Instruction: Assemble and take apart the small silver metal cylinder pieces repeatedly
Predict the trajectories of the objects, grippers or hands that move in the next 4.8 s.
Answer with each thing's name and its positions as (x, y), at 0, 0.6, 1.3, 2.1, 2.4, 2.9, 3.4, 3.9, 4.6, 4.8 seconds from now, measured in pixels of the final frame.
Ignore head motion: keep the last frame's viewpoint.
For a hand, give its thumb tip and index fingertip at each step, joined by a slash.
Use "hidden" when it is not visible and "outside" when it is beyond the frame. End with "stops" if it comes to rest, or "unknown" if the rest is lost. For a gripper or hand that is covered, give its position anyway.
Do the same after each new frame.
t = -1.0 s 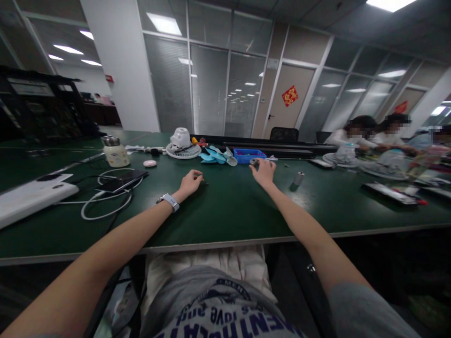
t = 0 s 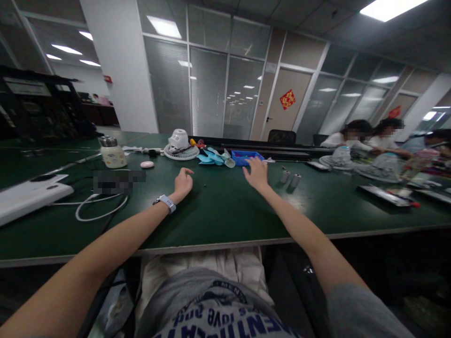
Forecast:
small silver metal cylinder: (295, 180) (295, 180) hidden hidden hidden (272, 160) (214, 180) (209, 181) (301, 171) (299, 177)
tiny green insert: (205, 185) (214, 181) (285, 168) hidden hidden hidden hidden hidden hidden hidden
left hand: (187, 177)/(192, 173) (191, 181)/(196, 179) (193, 182)/(199, 182) (194, 182)/(200, 183) (194, 182)/(200, 184) (195, 181)/(202, 181) (211, 177)/(210, 170) (204, 179)/(200, 172) (197, 177)/(197, 175) (196, 178)/(197, 175)
right hand: (246, 170)/(247, 162) (221, 181)/(215, 180) (288, 169)/(285, 167) (288, 169)/(287, 167) (294, 174)/(301, 169) (267, 163)/(276, 151) (206, 186)/(208, 169) (204, 188)/(207, 171) (297, 175)/(311, 169) (294, 180)/(308, 175)

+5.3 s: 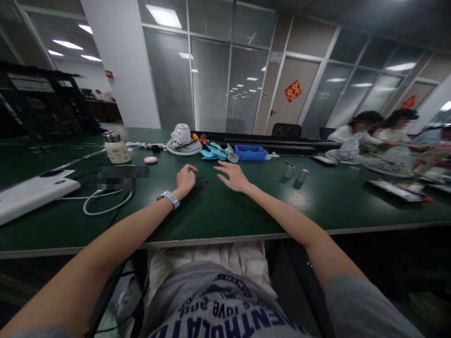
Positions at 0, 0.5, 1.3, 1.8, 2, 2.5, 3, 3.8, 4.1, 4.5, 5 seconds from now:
small silver metal cylinder: (289, 171) (289, 171) (289, 171) (289, 171) (289, 171) (247, 166) (217, 175) (216, 174) (270, 159) (288, 168) (288, 172)
tiny green insert: (206, 181) (223, 168) hidden hidden hidden hidden hidden hidden hidden hidden hidden
left hand: (190, 174)/(197, 171) (192, 175)/(199, 173) (193, 176)/(200, 175) (193, 176)/(200, 176) (194, 177)/(201, 176) (199, 175)/(205, 173) (218, 172)/(213, 162) (209, 178)/(203, 170) (198, 174)/(198, 169) (199, 175)/(201, 172) (193, 172)/(200, 173)
right hand: (222, 174)/(217, 167) (232, 172)/(224, 166) (308, 169)/(306, 162) (299, 166)/(303, 161) (287, 169)/(293, 164) (244, 168)/(247, 158) (215, 179)/(214, 164) (215, 178)/(213, 165) (268, 162)/(271, 153) (287, 170)/(291, 163) (227, 175)/(225, 167)

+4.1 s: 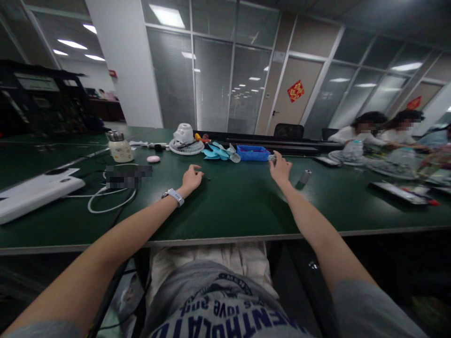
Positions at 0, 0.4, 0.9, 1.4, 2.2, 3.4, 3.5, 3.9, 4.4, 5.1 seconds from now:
small silver metal cylinder: (273, 159) (290, 169) stops
small silver metal cylinder: (305, 177) (305, 177) (305, 177) (305, 177) hidden hidden hidden hidden (307, 166) (221, 176)
tiny green insert: (209, 180) (209, 180) (209, 180) (242, 172) (288, 160) hidden hidden hidden hidden hidden
left hand: (200, 173)/(200, 168) (201, 175)/(203, 172) (196, 172)/(202, 172) (197, 173)/(203, 174) (199, 174)/(204, 175) (200, 174)/(205, 176) (201, 174)/(205, 176) (201, 175)/(206, 176) (205, 174)/(208, 176) (217, 172)/(216, 165)
right hand: (270, 162)/(274, 153) (289, 170)/(294, 164) (229, 174)/(228, 166) (210, 185)/(204, 181) (290, 160)/(288, 159) (294, 166)/(294, 166) (293, 166)/(293, 166) (304, 169)/(309, 161) (301, 165)/(315, 157) (214, 181)/(216, 165)

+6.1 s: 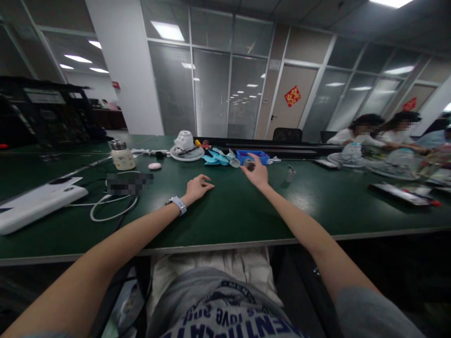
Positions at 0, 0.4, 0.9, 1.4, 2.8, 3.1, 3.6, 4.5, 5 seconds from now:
small silver metal cylinder: (290, 176) (290, 176) (290, 176) (290, 176) (290, 176) (292, 173) (229, 176) (218, 180) (262, 165)
small silver metal cylinder: (249, 165) (308, 171) (305, 180) stops
left hand: (214, 186)/(210, 181) (208, 175)/(207, 179) (201, 176)/(205, 183) (199, 176)/(204, 181) (201, 177)/(204, 183) (202, 177)/(204, 183) (213, 176)/(213, 177) (213, 179)/(211, 180) unknown
right hand: (243, 168)/(249, 155) (302, 176)/(312, 168) (259, 163)/(260, 152) (216, 189)/(209, 188) (302, 171)/(306, 169) (288, 172)/(298, 175) (224, 176)/(227, 175) (215, 186)/(216, 179) (258, 168)/(263, 164)

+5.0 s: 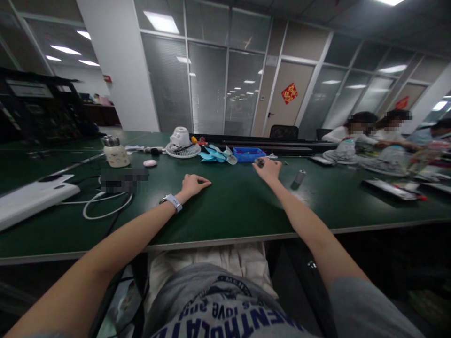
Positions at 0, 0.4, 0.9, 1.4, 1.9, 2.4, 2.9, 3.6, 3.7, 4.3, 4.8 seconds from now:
small silver metal cylinder: (259, 162) (284, 169) stops
small silver metal cylinder: (300, 177) (300, 177) (300, 177) (300, 177) (300, 177) (300, 177) (300, 177) (261, 179) (255, 179) (217, 180) (215, 178)
tiny green insert: hidden hidden hidden (238, 164) (283, 160) hidden hidden (286, 164) stops
right hand: (255, 165)/(259, 161) (281, 171)/(288, 170) (209, 186)/(205, 179) (246, 168)/(237, 165) (286, 165)/(283, 159) (287, 166)/(282, 159) (285, 168)/(283, 160) (298, 173)/(307, 168) (296, 164)/(307, 158) (209, 185)/(211, 166) (209, 185)/(212, 166)

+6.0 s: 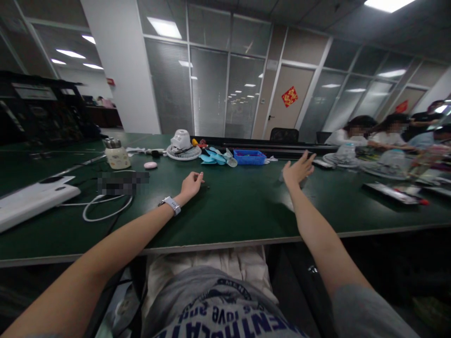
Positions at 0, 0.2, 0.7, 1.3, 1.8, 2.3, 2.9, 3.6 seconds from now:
small silver metal cylinder: (284, 174) (284, 174) (284, 174) (284, 174) (284, 174) (284, 174) (284, 172) (218, 180)
small silver metal cylinder: (292, 175) (303, 180) stops
tiny green insert: (286, 167) (286, 167) (286, 167) (286, 167) (286, 167) (286, 167) (255, 171) (215, 177)
tiny green insert: hidden (208, 187) (219, 175) hidden hidden hidden hidden hidden
left hand: (202, 173)/(201, 178) (201, 173)/(200, 178) (201, 173)/(201, 178) (202, 174)/(201, 178) (202, 174)/(201, 179) (203, 175)/(202, 179) (203, 175)/(202, 179) (213, 176)/(210, 170)
right hand: (289, 162)/(307, 152) (229, 172)/(226, 164) (224, 177)/(219, 174) (304, 173)/(303, 169) (308, 173)/(305, 169) (306, 173)/(304, 170) (280, 173)/(292, 174) (211, 185)/(215, 182)

